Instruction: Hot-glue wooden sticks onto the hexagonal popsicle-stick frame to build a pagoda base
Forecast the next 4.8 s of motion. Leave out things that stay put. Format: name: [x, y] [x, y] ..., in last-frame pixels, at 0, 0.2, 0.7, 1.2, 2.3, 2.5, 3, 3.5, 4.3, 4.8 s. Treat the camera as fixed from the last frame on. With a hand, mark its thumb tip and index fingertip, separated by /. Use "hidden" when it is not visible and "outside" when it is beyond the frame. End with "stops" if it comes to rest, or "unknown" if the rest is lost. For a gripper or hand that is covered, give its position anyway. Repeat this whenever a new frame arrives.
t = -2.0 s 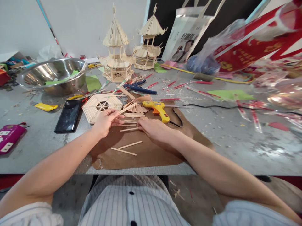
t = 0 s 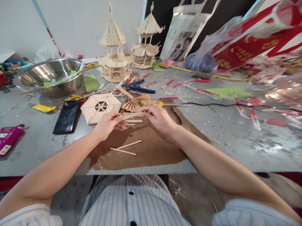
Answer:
wooden stick: [132, 114] [132, 114] [133, 113] [133, 115] [133, 114] [133, 115] [133, 115] [132, 116] [132, 117] [132, 121]
wooden stick: [134, 116] [133, 116] [134, 115] [134, 116] [134, 116] [134, 116] [133, 116] [133, 117] [132, 118] [132, 122]
left hand: [125, 117]/[123, 118] [125, 115]/[124, 118] [125, 116]/[123, 116] [125, 116]/[125, 116] [125, 116]/[125, 118] [125, 117]/[125, 118] [126, 116]/[126, 116] [127, 121]/[127, 116] [126, 121]/[127, 118] [127, 123]/[129, 122]
right hand: [143, 113]/[139, 113] [143, 113]/[140, 114] [143, 116]/[140, 113] [145, 115]/[142, 114] [147, 112]/[142, 113] [145, 114]/[142, 113] [141, 116]/[139, 113] [139, 116]/[138, 115] [137, 120]/[134, 115] [136, 123]/[133, 121]

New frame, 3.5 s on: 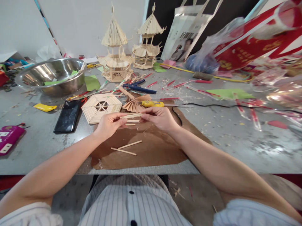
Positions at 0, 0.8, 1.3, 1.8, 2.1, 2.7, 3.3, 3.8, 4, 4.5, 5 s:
wooden stick: [133, 116] [133, 117] [132, 121] [133, 121] [133, 121] [131, 123] [131, 122] [131, 121] [131, 121] [131, 121] [134, 118]
left hand: [128, 120]/[128, 116] [127, 121]/[128, 118] [127, 123]/[130, 122] [127, 123]/[130, 122] [128, 123]/[130, 122] [129, 127]/[130, 123] [127, 125]/[128, 124] [126, 126]/[128, 125] [126, 126]/[126, 127] [127, 126]/[128, 126] [129, 123]/[130, 124]
right hand: [140, 116]/[139, 115] [137, 120]/[135, 115] [137, 123]/[133, 121] [137, 123]/[134, 122] [137, 123]/[134, 121] [135, 128]/[131, 123] [135, 128]/[131, 125] [135, 128]/[131, 125] [135, 128]/[132, 126] [135, 128]/[131, 125] [137, 120]/[133, 115]

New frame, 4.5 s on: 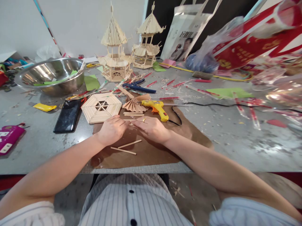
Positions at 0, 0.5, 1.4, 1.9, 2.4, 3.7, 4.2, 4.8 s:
wooden stick: [130, 144] [130, 144] [130, 144] [130, 144] [130, 144] [130, 119] [128, 116] [134, 116]
wooden stick: [124, 151] [124, 151] [124, 151] [124, 151] [124, 151] [124, 151] [121, 149] [136, 118]
left hand: [126, 125]/[127, 126] [128, 122]/[129, 124] [125, 118]/[121, 127] [122, 124]/[121, 124] [121, 125]/[121, 126] [124, 124]/[122, 130] [125, 122]/[124, 127] [131, 124]/[128, 131]
right hand: [135, 127]/[131, 125] [136, 120]/[133, 115] [142, 125]/[143, 126] [143, 124]/[145, 125] [139, 120]/[139, 118] [134, 135]/[135, 131] [132, 145]/[132, 145] [136, 118]/[134, 111]

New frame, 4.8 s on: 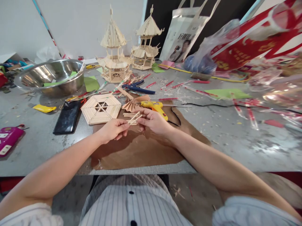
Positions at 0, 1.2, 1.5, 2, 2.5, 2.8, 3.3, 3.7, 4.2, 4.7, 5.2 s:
yellow hot glue gun: [156, 107] [156, 107] [156, 107] [156, 107] [156, 108] [154, 107] [156, 99] [162, 94] [150, 104] [142, 115] [141, 116]
wooden stick: [134, 117] [135, 118] [134, 117] [129, 109] [126, 107] stops
wooden stick: [135, 119] [136, 119] [135, 118] [131, 110] [127, 108] stops
left hand: [131, 125]/[128, 132] [132, 126]/[132, 128] [131, 126]/[130, 131] [125, 119]/[125, 124] [122, 116]/[123, 122] [122, 117]/[123, 121] [120, 117]/[122, 121] stops
right hand: [135, 119]/[133, 112] [141, 112]/[142, 113] [141, 111]/[142, 112] [154, 101]/[156, 104] [152, 111]/[161, 116] [152, 107]/[157, 112] [153, 109]/[153, 106] [154, 103]/[156, 101] [144, 114]/[145, 111] [139, 121]/[145, 121] [138, 123]/[145, 123]

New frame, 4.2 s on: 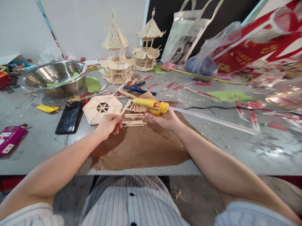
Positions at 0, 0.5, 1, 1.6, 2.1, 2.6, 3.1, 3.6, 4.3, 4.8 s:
yellow hot glue gun: [152, 105] [144, 115] [143, 117] [144, 116] [146, 113] [149, 111] [150, 110] [152, 108] [155, 105] [159, 103]
right hand: [145, 115]/[147, 112] [140, 122]/[146, 122] [139, 124]/[147, 124] [140, 124]/[147, 123] [141, 121]/[145, 120] [143, 120]/[146, 117] unknown

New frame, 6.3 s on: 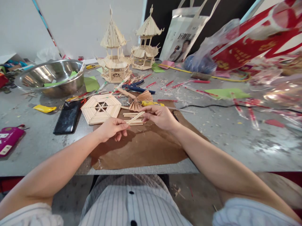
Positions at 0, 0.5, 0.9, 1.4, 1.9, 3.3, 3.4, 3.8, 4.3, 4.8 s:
left hand: [130, 126]/[130, 130] [128, 122]/[130, 128] [129, 123]/[129, 126] [129, 126]/[127, 130] [127, 125]/[126, 121] [126, 123]/[125, 127] [126, 123]/[125, 127] [126, 123]/[125, 125] [128, 123]/[125, 128] [127, 120]/[127, 124]

